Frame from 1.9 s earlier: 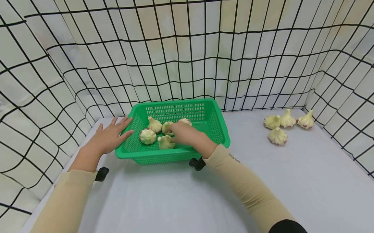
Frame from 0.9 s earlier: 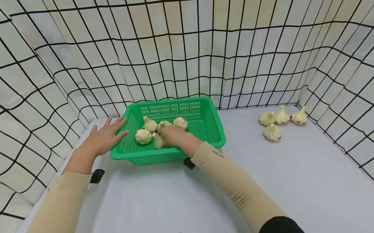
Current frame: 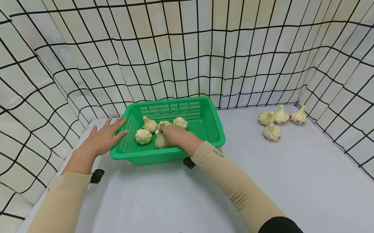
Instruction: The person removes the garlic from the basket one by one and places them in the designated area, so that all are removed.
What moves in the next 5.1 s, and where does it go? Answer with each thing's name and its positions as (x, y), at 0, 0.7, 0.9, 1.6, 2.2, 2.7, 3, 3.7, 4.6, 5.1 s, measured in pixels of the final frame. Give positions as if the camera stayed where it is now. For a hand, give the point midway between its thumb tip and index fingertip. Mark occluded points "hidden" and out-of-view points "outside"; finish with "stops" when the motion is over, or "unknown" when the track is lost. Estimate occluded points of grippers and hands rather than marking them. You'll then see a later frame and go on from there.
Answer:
pale garlic bulb: (161, 140) (163, 138) (167, 137) (176, 129) (183, 125) (193, 122) (201, 120) (220, 119) (248, 120) (261, 120)
right hand: (155, 140) (156, 137) (159, 136) (169, 130) (178, 126) (188, 123) (197, 121) (216, 122) (243, 123) (256, 121)

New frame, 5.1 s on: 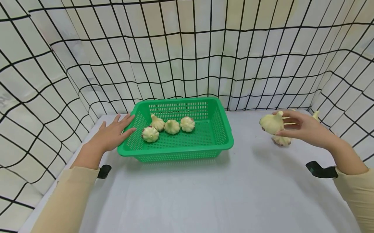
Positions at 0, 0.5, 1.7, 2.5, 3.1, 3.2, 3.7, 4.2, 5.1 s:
pale garlic bulb: (272, 124) (287, 123) (302, 124) (303, 131) (301, 133) (300, 133) stops
right hand: (267, 125) (281, 124) (295, 125) (297, 131) unknown

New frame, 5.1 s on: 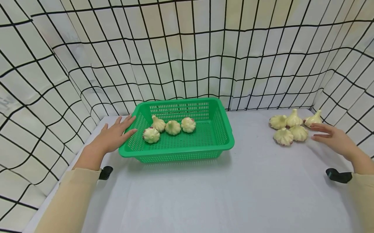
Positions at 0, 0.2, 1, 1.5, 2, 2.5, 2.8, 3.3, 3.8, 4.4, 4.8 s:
right hand: (301, 131) (303, 128) (287, 114) (265, 107) (242, 101) (221, 97) (210, 96) (194, 98) (184, 101) (180, 115) (179, 118)

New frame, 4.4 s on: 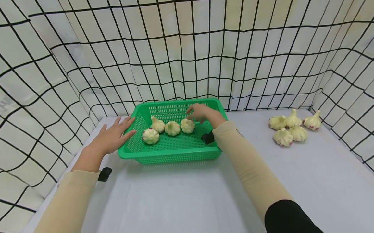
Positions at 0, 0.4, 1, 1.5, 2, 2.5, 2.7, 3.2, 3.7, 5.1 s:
purple-streaked garlic bulb: (187, 126) (187, 126) (186, 129) (187, 128) (187, 131) (187, 132) (188, 131) (190, 127) (193, 119) (210, 109)
right hand: (179, 116) (179, 119) (176, 124) (177, 125) (177, 128) (177, 130) (178, 130) (181, 126) (186, 119) (200, 113)

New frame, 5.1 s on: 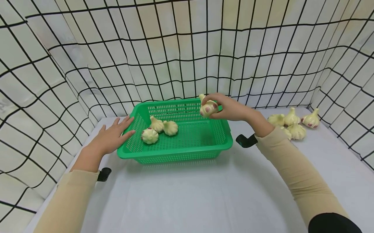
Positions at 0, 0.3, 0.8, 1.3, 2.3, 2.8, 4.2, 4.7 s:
purple-streaked garlic bulb: (208, 108) (213, 108) (224, 106) (233, 108) (263, 105) (285, 108) (314, 116) (316, 121)
right hand: (199, 113) (204, 111) (215, 110) (223, 110) (254, 107) (274, 112) (305, 111) (307, 117)

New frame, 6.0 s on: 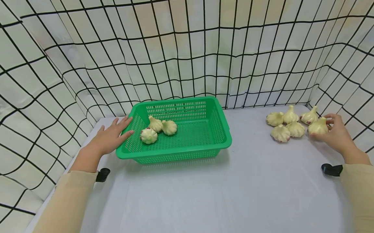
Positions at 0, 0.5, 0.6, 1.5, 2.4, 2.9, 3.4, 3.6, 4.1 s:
right hand: (310, 123) (310, 126) (310, 126) (309, 126) (312, 122) (302, 114) (282, 108) (272, 104) (241, 98)

